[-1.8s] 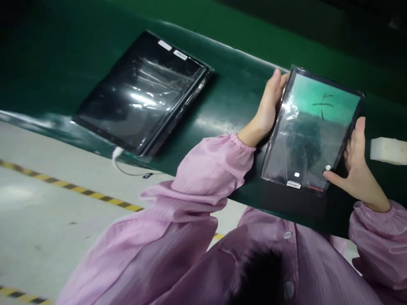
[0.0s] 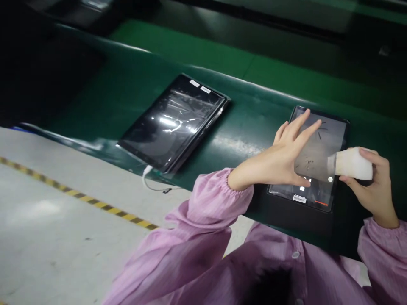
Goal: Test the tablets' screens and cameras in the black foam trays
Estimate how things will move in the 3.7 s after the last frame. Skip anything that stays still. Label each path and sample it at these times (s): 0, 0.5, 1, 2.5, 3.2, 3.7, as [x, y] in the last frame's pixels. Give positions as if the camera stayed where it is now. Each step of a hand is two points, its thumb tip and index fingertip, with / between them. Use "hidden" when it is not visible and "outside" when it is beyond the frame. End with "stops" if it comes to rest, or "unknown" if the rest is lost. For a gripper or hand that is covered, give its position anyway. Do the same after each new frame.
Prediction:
tablet in clear film: [312, 158] [314, 157] [315, 157] [312, 153] [329, 129] [356, 72]
small black foam pad: [299, 216] [299, 216] [299, 216] [309, 201] [324, 174] [347, 103]
white sponge block: [354, 164] [356, 164] [355, 164] hidden [403, 148] [403, 148]
left hand: [312, 189]/[324, 122] [306, 194]/[326, 131] [297, 205]/[330, 148] [291, 223]/[285, 160] [309, 188]/[304, 134] [339, 116]/[332, 68]

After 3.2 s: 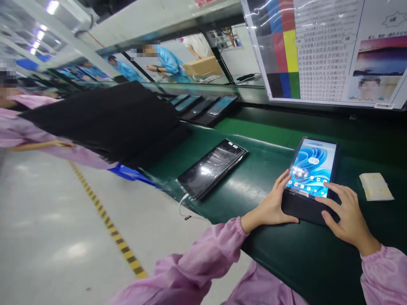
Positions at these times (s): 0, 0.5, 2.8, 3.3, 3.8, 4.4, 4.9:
tablet in clear film: [312, 169] [335, 128] [374, 134] stops
small black foam pad: [307, 208] [330, 149] [369, 153] stops
black foam tray: hidden hidden [216, 111] [223, 110] [254, 116] [296, 147] [301, 194]
tablet with one bottom label: hidden hidden [208, 102] [212, 102] [245, 106] [280, 124] [281, 155]
tablet with two bottom labels: hidden hidden [231, 103] [235, 103] [276, 108] [321, 140] [336, 168]
left hand: [299, 226]/[291, 173] [325, 158]/[316, 127] [243, 121]/[229, 119] [239, 114]/[234, 111] [282, 122]/[277, 120] [260, 169]/[262, 155] [216, 163]/[210, 155]
right hand: [324, 209]/[316, 200] [329, 199]/[322, 191] unknown

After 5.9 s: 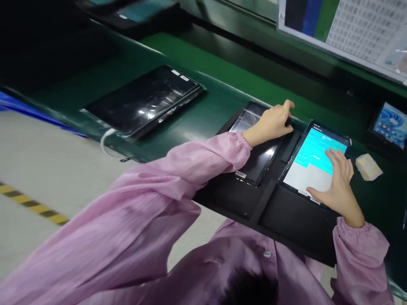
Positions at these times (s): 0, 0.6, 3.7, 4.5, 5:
left hand: [289, 127]/[294, 109] [236, 157]/[231, 124] [247, 165]/[244, 132] [245, 156]/[238, 128] [231, 144]/[227, 127]
right hand: [308, 184]/[325, 152] [318, 172]/[336, 150] [322, 189]/[355, 152] [323, 189]/[349, 153] [324, 189]/[348, 153]

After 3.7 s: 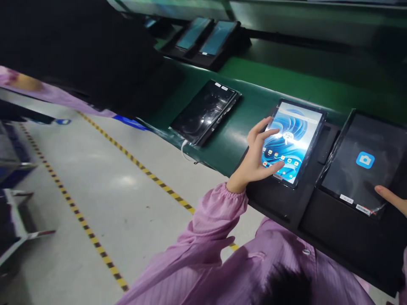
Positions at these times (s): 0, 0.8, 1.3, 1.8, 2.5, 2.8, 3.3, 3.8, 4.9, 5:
left hand: [285, 166]/[279, 131] [281, 155]/[272, 127] [267, 143]/[263, 126] [277, 154]/[266, 125] [277, 170]/[272, 129] [290, 165]/[273, 122] [290, 157]/[272, 120] [287, 163]/[276, 127] [267, 147]/[259, 121] [266, 146]/[258, 122]

